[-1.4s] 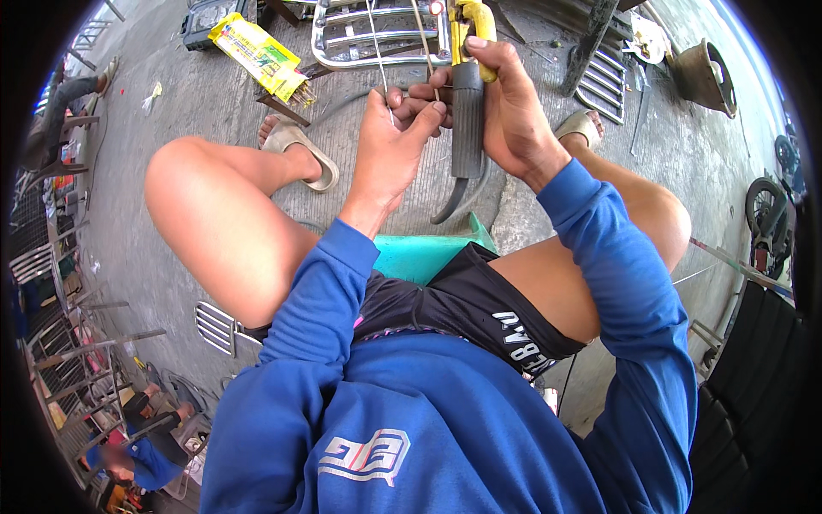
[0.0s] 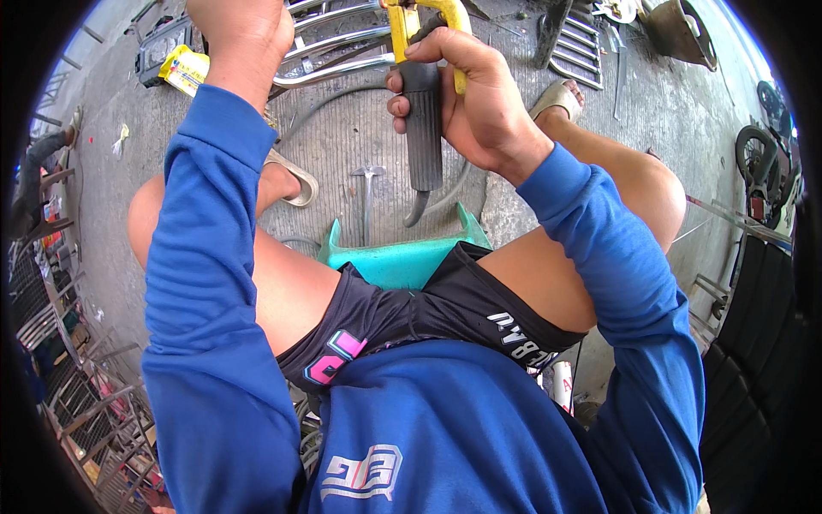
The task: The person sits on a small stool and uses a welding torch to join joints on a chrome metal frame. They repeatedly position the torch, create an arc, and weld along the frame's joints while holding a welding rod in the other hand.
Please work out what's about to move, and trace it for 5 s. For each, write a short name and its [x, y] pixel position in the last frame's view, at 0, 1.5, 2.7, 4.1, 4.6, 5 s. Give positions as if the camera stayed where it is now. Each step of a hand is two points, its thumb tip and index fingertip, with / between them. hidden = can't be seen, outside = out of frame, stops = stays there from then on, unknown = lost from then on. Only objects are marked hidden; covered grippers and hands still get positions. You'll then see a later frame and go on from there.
yellow electrode holder with black handle: [421, 80] [444, 79] [544, 127] [493, 28] stops
thin pale filler rod: hidden hidden [407, 82] [420, 79] [424, 89] [418, 78]
left hand: outside outside [418, 106]/[434, 114] [439, 110]/[453, 120] stops
right hand: [415, 46]/[394, 52] [448, 52]/[416, 72] [482, 171]/[551, 83] [446, 71]/[500, 9] [456, 73]/[501, 7] [450, 76]/[500, 7]

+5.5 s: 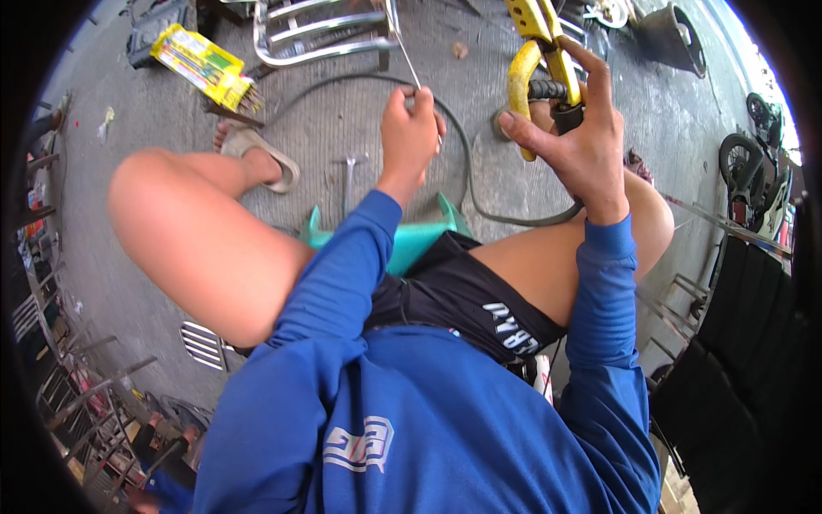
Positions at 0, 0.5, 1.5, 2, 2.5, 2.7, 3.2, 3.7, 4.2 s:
yellow electrode holder with black handle: [550, 75] [548, 101] [538, 83] [536, 83] stops
right hand: [503, 114]/[561, 41] [506, 143]/[558, 60] [505, 140]/[549, 58] [503, 138]/[547, 56] [495, 138]/[542, 56] stops

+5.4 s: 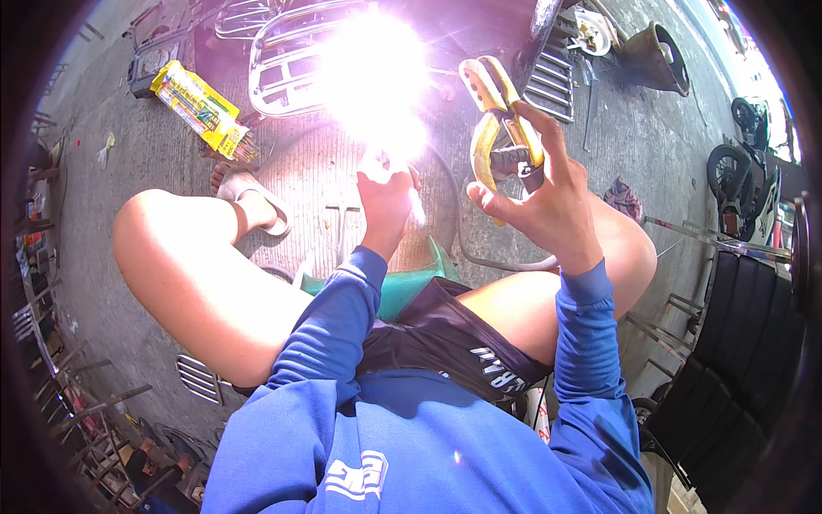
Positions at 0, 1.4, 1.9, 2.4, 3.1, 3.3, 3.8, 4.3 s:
yellow electrode holder with black handle: [507, 131] [501, 129] [498, 129] [496, 128] [506, 123] [557, 129] [491, 167] [467, 154]
thin pale filler rod: hidden [387, 118] [387, 119] [385, 118] [379, 113] [397, 93] [446, 111] [427, 120]
brownish welding electrode: [443, 72] [420, 70] [418, 71] [417, 71] [424, 57] [541, 15] hidden hidden
left hand: [399, 146]/[404, 151] [399, 142]/[405, 152] [397, 148]/[407, 151] [394, 144]/[408, 151] [393, 141]/[405, 150] [415, 132]/[422, 139] [458, 144]/[441, 121] [431, 124]/[419, 121]
right hand: [474, 192]/[516, 108] [472, 188]/[511, 100] [473, 187]/[508, 101] [469, 188]/[505, 103] [474, 175]/[525, 99] [532, 131]/[569, 97] [495, 127]/[513, 91] [477, 110]/[506, 71]

